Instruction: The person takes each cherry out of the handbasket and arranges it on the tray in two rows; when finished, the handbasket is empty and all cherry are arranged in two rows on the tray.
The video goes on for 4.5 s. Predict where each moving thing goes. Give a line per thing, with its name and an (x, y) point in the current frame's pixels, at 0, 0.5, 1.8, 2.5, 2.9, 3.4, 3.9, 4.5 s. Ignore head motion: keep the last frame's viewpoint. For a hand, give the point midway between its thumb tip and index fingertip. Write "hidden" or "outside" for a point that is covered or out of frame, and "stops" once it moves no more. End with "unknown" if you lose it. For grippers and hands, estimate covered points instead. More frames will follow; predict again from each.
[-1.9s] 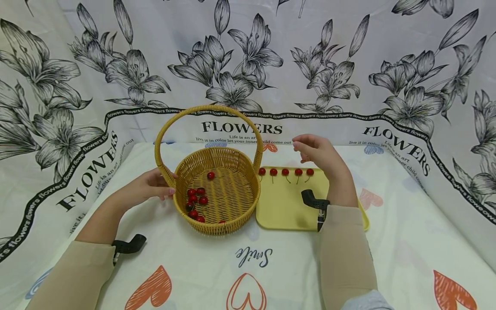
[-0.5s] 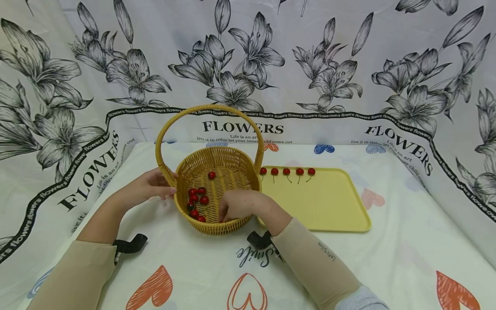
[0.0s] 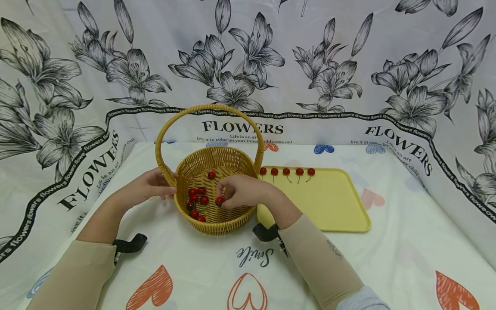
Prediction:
red cherry: (220, 201) hidden (322, 159) (321, 172) stops
right hand: (215, 205) (219, 185) (318, 158) (318, 171) (320, 165) (292, 145) (238, 170) (199, 202)

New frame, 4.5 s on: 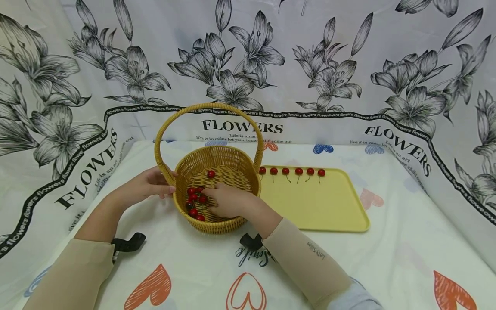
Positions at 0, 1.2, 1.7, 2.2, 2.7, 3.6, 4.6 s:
red cherry: (203, 199) (238, 174) (281, 153) (312, 149) (330, 160) (333, 172) (333, 172)
right hand: (198, 201) (232, 175) (276, 153) (308, 149) (326, 161) (331, 171) (299, 138)

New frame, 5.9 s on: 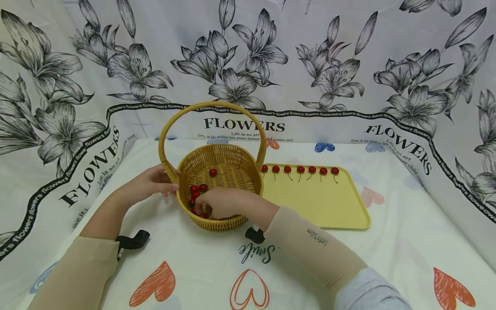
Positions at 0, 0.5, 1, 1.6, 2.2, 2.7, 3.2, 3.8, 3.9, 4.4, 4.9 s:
red cherry: hidden (206, 211) (228, 193) (255, 168) (268, 167) (267, 177) stops
right hand: (198, 219) (199, 215) (223, 197) (249, 169) (263, 167) (261, 177) (262, 180) (262, 180) (262, 180) (265, 171) (266, 163)

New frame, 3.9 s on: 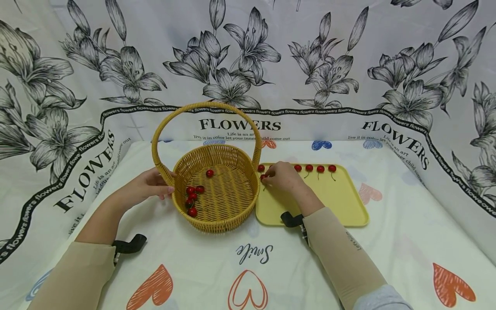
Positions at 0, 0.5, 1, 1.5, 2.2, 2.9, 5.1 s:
red cherry: (193, 212) (193, 212) (193, 212) (193, 212) (202, 205) (214, 197) (281, 165)
right hand: (258, 180) (261, 170) (260, 162) (214, 193) (192, 218) (210, 206) (274, 167)

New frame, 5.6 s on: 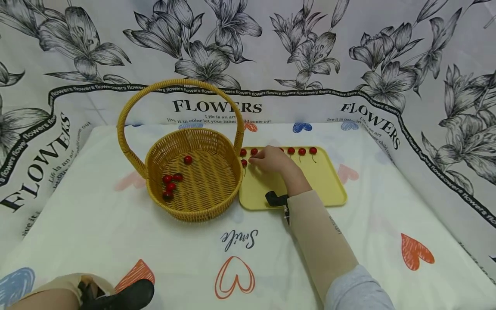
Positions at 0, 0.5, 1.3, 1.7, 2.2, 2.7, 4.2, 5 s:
red cherry: (178, 177) (178, 177) (178, 177) (178, 177) (178, 177) (178, 177) (178, 177) (207, 170)
right hand: (246, 165) (250, 165) (251, 162) (244, 150) (249, 150) (251, 153) (186, 189) (179, 191)

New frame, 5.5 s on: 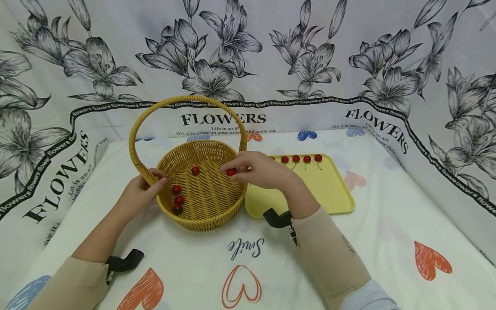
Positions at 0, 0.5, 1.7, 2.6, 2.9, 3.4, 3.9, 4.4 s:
red cherry: (231, 171) (268, 156) (275, 169) stops
red cherry: (195, 171) (195, 171) (195, 171) (195, 171) (195, 171) (195, 171) (196, 165) (196, 159)
right hand: (220, 176) (259, 160) (268, 169) (250, 154) (216, 161) (180, 164) (189, 169) (192, 170)

